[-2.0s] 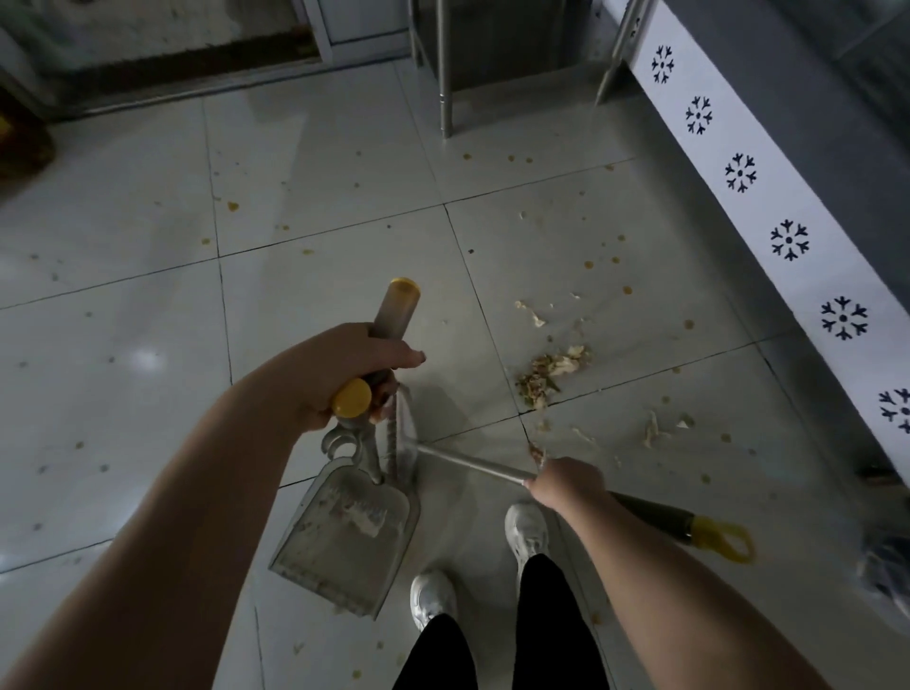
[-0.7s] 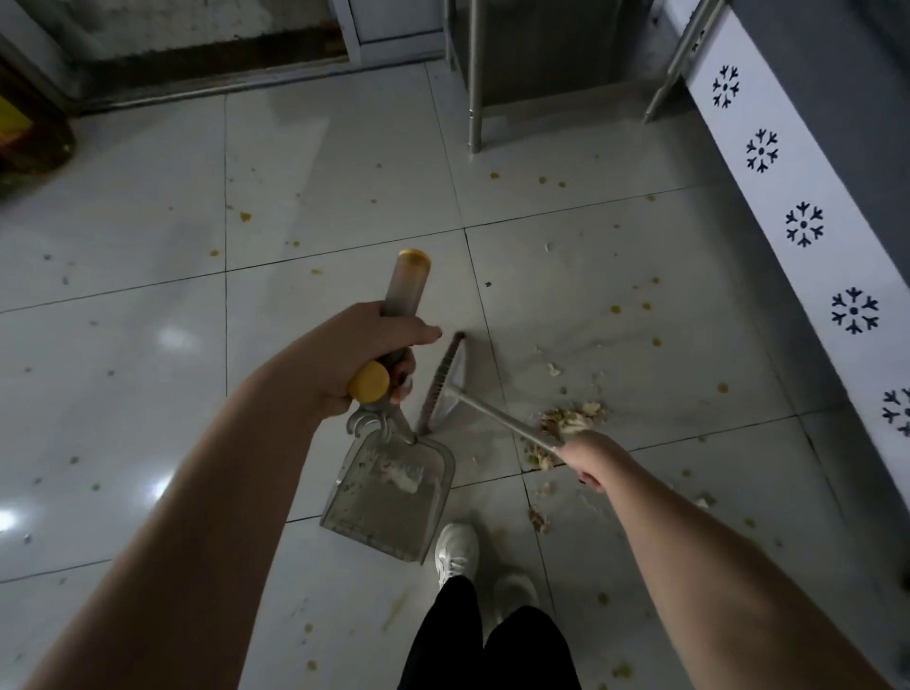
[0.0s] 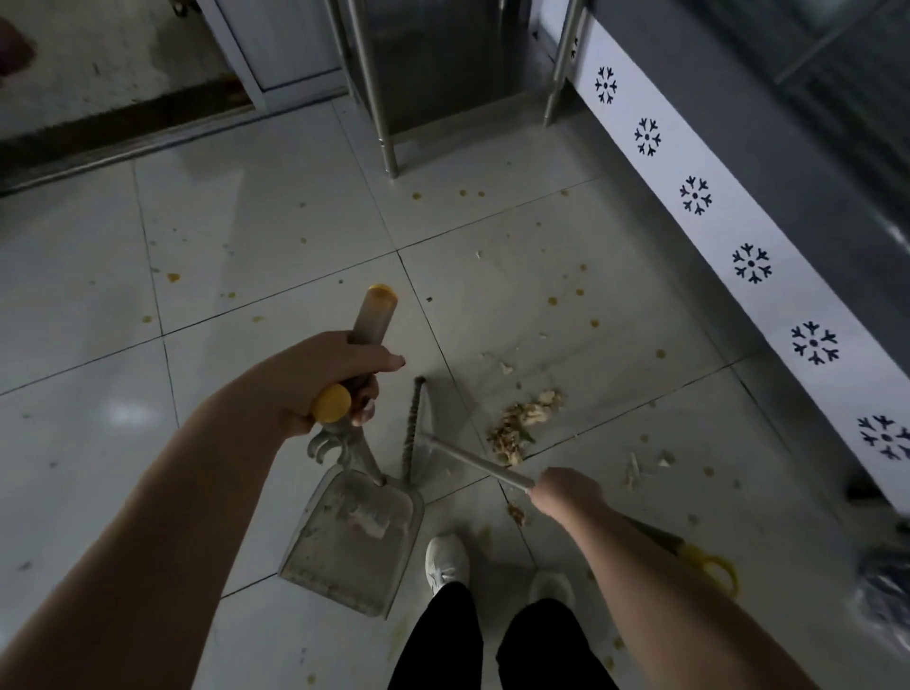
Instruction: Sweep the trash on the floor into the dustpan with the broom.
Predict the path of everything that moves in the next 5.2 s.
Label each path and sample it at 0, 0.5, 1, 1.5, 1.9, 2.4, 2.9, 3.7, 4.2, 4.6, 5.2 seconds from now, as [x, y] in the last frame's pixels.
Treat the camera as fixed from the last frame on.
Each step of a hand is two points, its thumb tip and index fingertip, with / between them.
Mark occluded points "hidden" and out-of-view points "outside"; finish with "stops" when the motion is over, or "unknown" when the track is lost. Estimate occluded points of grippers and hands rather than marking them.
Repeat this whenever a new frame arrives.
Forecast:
grey long-handled dustpan: [355, 529] [478, 608] [522, 519] [519, 407] [549, 357] [558, 400] [548, 428] [439, 311] [424, 110] [417, 62] [419, 53]
grey broom with yellow tip: [503, 474] [698, 495] [552, 427] [632, 417] [594, 381] [670, 469] [603, 428] [582, 334] [502, 201] [516, 195] [505, 187]
pile of food scraps: [520, 425] [571, 420] [571, 410] [571, 410] [571, 410] [568, 438] [557, 434] stops
left hand: [399, 361]/[362, 385] [514, 412]/[494, 448] [537, 372]/[530, 405] [555, 301]/[530, 316] [586, 270]/[560, 285] [631, 308]/[608, 313] [611, 318]/[594, 333] [496, 189]/[472, 200] [444, 49]/[425, 44] [446, 15]/[427, 9] [471, 18]/outside
right hand: [535, 491]/[551, 501] [739, 498]/[769, 511] [584, 443]/[596, 456] [670, 432]/[687, 456] [619, 419]/[630, 432] [697, 507]/[701, 533] [634, 463]/[650, 489] [612, 357]/[637, 370] [525, 221]/[542, 234] [546, 206]/[552, 218] [530, 205]/[534, 224]

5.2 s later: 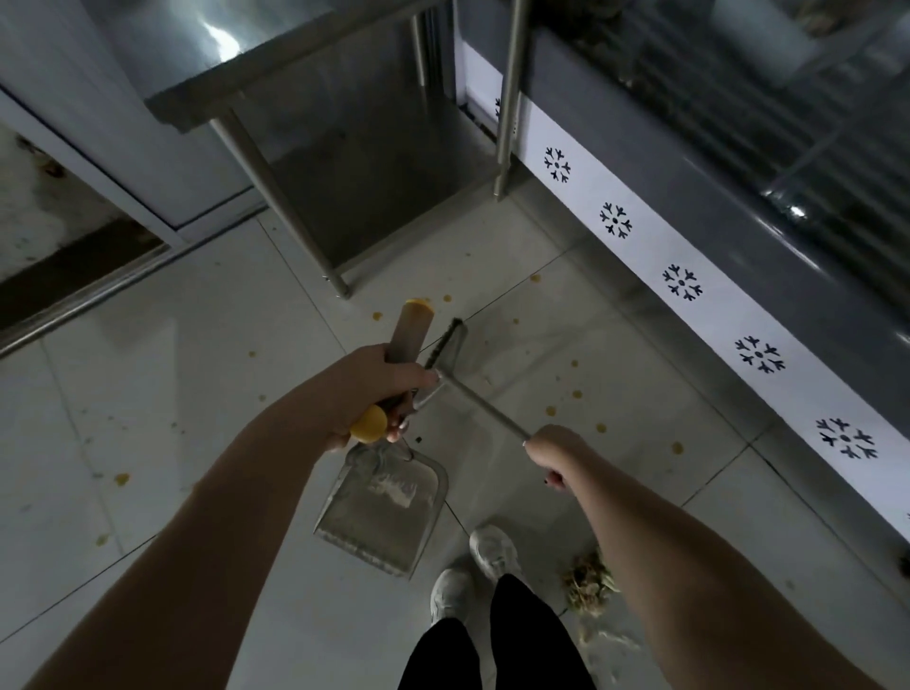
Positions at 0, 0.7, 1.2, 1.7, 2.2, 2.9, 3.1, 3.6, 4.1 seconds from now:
grey long-handled dustpan: [384, 501] [434, 604] [496, 602] [527, 638] [556, 648] outside outside outside outside
grey broom with yellow tip: [498, 415] [679, 601] [567, 517] [688, 637] [615, 584] [654, 655] outside [731, 680] outside
pile of food scraps: [589, 583] [589, 583] [589, 583] [589, 583] [589, 583] [589, 583] [589, 583] [589, 583] [630, 619]
left hand: [438, 378]/[408, 405] [540, 478]/[514, 492] [585, 494]/[564, 507] [644, 535]/[614, 543] [657, 547]/[634, 554] [726, 618]/[699, 614] [737, 629]/[714, 626] outside outside
right hand: [535, 445]/[543, 459] [725, 636]/[731, 661] [592, 553]/[593, 572] [717, 668]/outside [637, 623]/[638, 628] outside outside outside outside

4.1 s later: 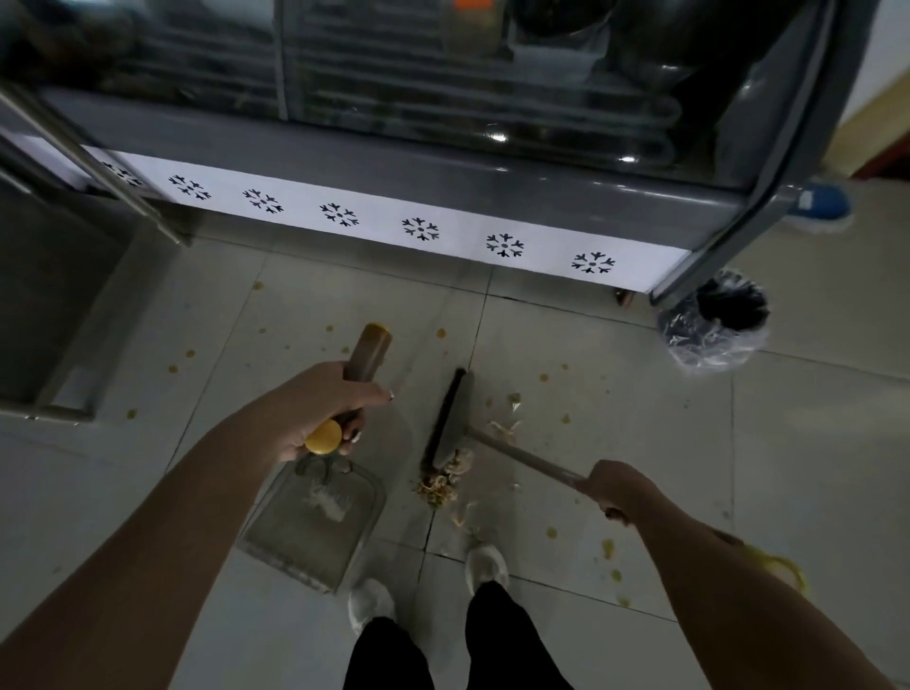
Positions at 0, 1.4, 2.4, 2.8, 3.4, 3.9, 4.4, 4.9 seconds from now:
grey long-handled dustpan: [316, 512] [386, 581] outside outside outside outside outside outside
grey broom with yellow tip: [549, 469] [568, 516] [568, 603] [524, 665] [573, 687] [514, 650] [528, 675] outside
pile of food scraps: [444, 478] [454, 489] [366, 634] [415, 528] [445, 479] stops
left hand: [390, 398]/[373, 400] [486, 439]/[467, 451] [366, 560]/[336, 573] [328, 599]/[305, 622] outside outside outside outside
right hand: [574, 482]/[599, 500] [606, 539]/[607, 534] [612, 649]/[614, 639] outside outside [549, 642]/[561, 636] [571, 672]/[589, 670] outside

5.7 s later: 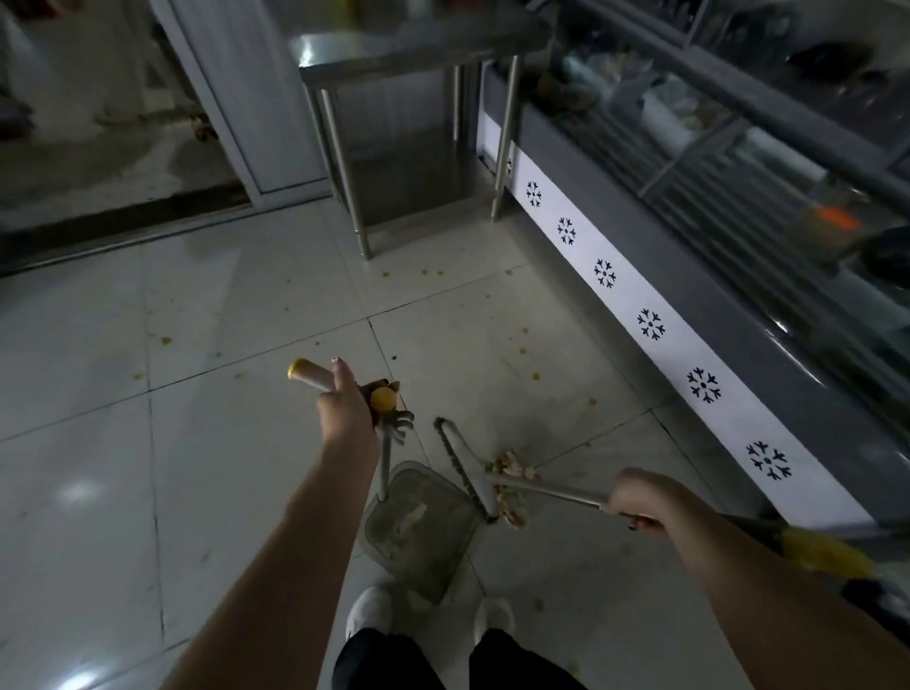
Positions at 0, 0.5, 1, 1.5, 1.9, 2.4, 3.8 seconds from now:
grey long-handled dustpan: [418, 521] [436, 514] [425, 512] [408, 525] [395, 533] [397, 521] [535, 479]
grey broom with yellow tip: [569, 494] [586, 470] [583, 467] [568, 487] [548, 485] [531, 489] [616, 475]
left hand: [339, 359]/[356, 379] [314, 422]/[330, 431] [298, 441]/[317, 451] [304, 451]/[319, 464] [286, 440]/[304, 468] [336, 476]/[340, 431] [559, 417]/[520, 420]
right hand: [609, 509]/[628, 518] [630, 482]/[647, 494] [626, 475]/[645, 483] [613, 493]/[632, 503] [586, 494]/[601, 506] [566, 501]/[582, 520] [642, 507]/[639, 511]

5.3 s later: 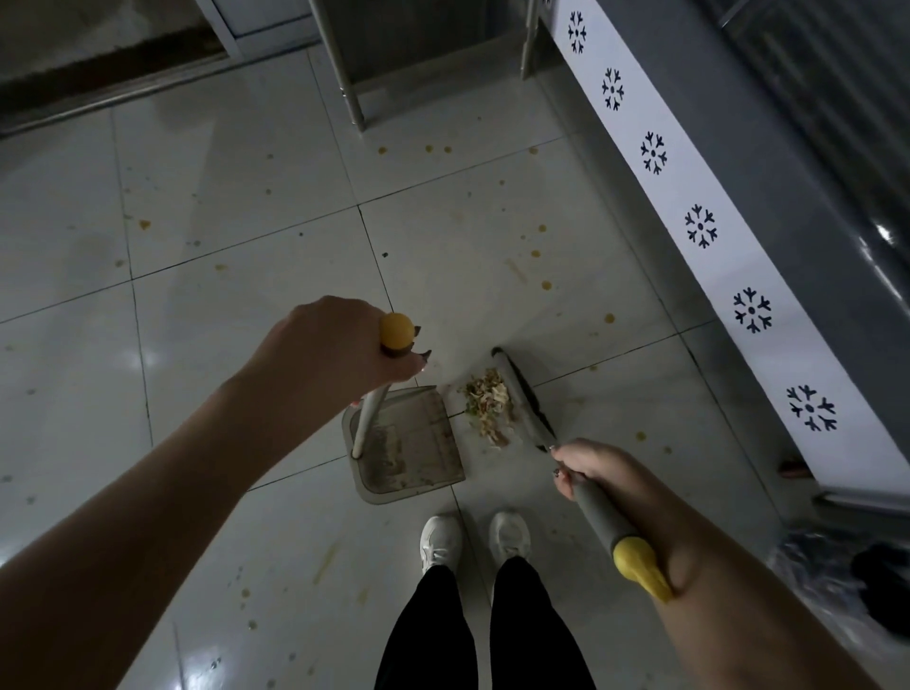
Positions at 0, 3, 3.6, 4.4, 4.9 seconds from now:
grey long-handled dustpan: [402, 442] [322, 499] [297, 595] outside outside
grey broom with yellow tip: [552, 450] [451, 485] [468, 512] [349, 585] [366, 563]
pile of food scraps: [489, 404] [365, 457] [307, 573] [220, 608] [312, 504]
left hand: [426, 351]/[377, 352] [338, 400]/[290, 410] [215, 543]/[199, 543] outside outside
right hand: [554, 455]/[560, 467] [449, 489]/[460, 495] [472, 511]/[484, 536] [357, 583]/[356, 622] [372, 551]/[377, 592]

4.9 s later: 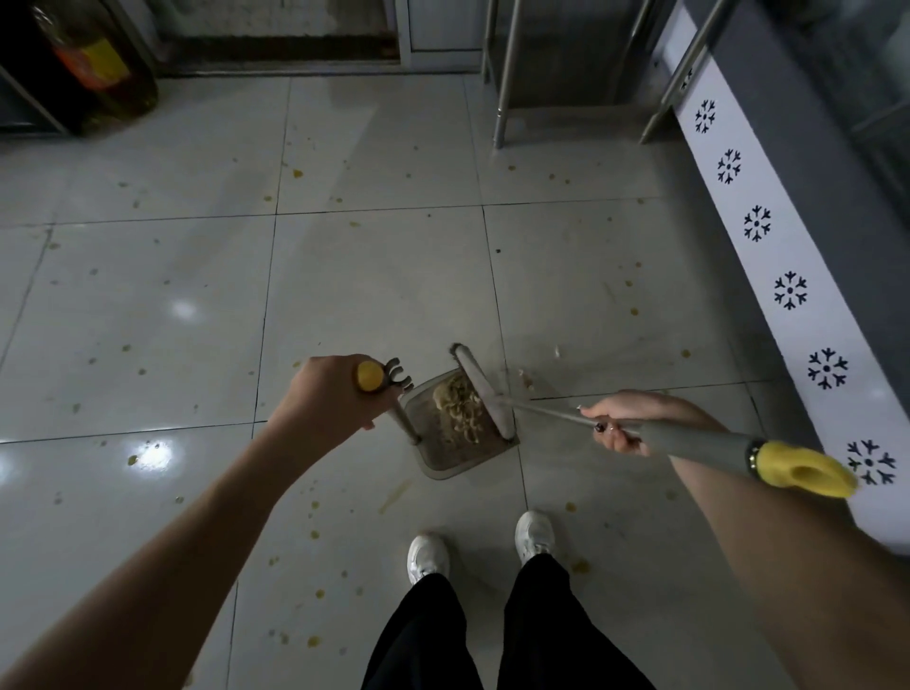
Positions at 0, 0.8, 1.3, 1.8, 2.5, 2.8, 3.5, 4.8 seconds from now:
grey long-handled dustpan: [452, 423] [485, 418] [557, 359] [547, 338] [509, 335] [506, 331] [509, 339] [501, 408]
grey broom with yellow tip: [577, 418] [615, 393] [661, 347] [615, 364] [578, 335] [548, 377] [543, 388] [590, 384]
left hand: [395, 386]/[386, 386] [446, 342]/[428, 350] [513, 290]/[496, 300] [512, 272]/[495, 277] [497, 272]/[475, 286] [497, 264]/[476, 275] [494, 274]/[476, 282] [480, 337]/[457, 346]
right hand: [575, 415]/[595, 434] [616, 397]/[635, 412] [661, 351]/[672, 352] [613, 370]/[615, 389] [579, 341]/[596, 345] [547, 383]/[561, 384] [546, 397]/[560, 397] [586, 386]/[608, 390]

